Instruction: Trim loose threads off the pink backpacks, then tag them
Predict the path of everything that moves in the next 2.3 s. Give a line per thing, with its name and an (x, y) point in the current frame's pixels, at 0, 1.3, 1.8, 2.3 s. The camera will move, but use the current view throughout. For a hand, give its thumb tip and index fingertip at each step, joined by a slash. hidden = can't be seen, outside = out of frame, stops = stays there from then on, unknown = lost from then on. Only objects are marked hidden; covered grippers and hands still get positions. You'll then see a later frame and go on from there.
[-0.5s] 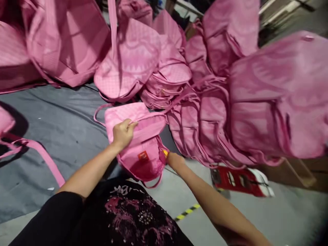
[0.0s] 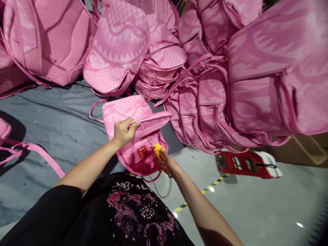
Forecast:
yellow air blow gun: (159, 151) (153, 148) (157, 143) (160, 139)
pink patterned backpack: (134, 133) (140, 129) (139, 131) (138, 133)
left hand: (138, 123)/(134, 128) (144, 114)/(138, 122) (156, 148)/(154, 145) (146, 165)/(143, 162)
right hand: (158, 148)/(157, 159) (146, 152)/(139, 155) unknown

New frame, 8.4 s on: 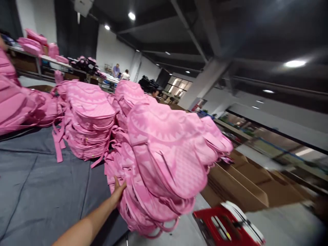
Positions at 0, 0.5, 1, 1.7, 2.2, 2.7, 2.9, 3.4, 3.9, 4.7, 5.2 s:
yellow air blow gun: hidden hidden outside outside outside (21, 209) (19, 195) outside (53, 205) (77, 211) outside

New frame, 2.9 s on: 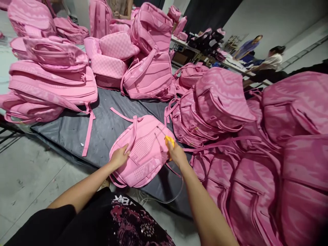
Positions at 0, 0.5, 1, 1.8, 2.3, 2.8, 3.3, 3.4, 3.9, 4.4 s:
yellow air blow gun: (170, 141) (160, 140) (183, 161) (197, 179) (163, 204) (159, 190) (159, 189) (158, 190) (160, 205) (142, 201)
pink patterned backpack: (141, 150) (139, 150) (146, 150) (154, 151) (153, 149) (154, 146) (155, 145) (156, 143) (156, 141) (158, 143)
left hand: (129, 151)/(128, 143) (120, 146)/(126, 153) (151, 181)/(153, 160) (158, 178)/(155, 163) (125, 147)/(127, 150) (130, 145)/(134, 150) (130, 142)/(138, 149) (130, 141)/(138, 148) (131, 140)/(140, 146) (139, 147)/(139, 147)
right hand: (167, 142)/(167, 146) (154, 148)/(157, 153) (184, 155)/(186, 160) (194, 182)/(197, 183) (162, 208)/(165, 214) (154, 191)/(157, 196) (155, 190)/(157, 195) (156, 191)/(157, 197) (157, 209)/(158, 214) (139, 204)/(141, 208)

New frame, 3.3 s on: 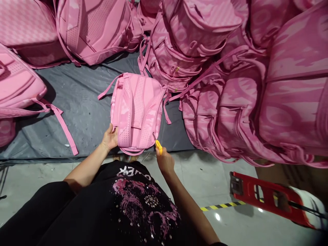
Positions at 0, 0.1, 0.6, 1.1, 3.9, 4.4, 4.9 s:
yellow air blow gun: (159, 147) (159, 148) (164, 158) (148, 164) hidden (173, 140) (165, 145)
pink patterned backpack: (137, 112) (137, 110) (136, 107) (137, 107) (143, 121) (138, 122) (144, 116)
left hand: (112, 122)/(125, 124) (112, 121)/(124, 123) (112, 119)/(126, 120) (122, 123)/(124, 122) (153, 108)/(144, 111) (143, 105)/(139, 110) (153, 103)/(148, 108)
right hand: (156, 149)/(160, 152) (157, 150)/(160, 153) (163, 163)/(164, 166) (147, 167)/(150, 169) unknown

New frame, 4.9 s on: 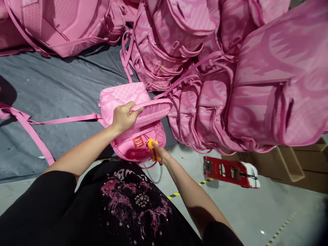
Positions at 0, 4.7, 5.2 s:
pink patterned backpack: (132, 122) outside outside
pink patterned backpack: (67, 20) hidden (109, 116)

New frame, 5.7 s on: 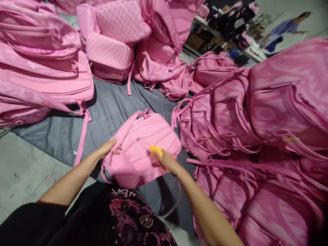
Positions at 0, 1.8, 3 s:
yellow air blow gun: (156, 151) (168, 219) (150, 199)
pink patterned backpack: (142, 150) (148, 152) (153, 150)
left hand: (119, 138)/(121, 146) (152, 172)/(149, 175) (128, 148)/(135, 156)
right hand: (156, 150)/(155, 151) (169, 222)/(167, 217) (147, 202)/(149, 204)

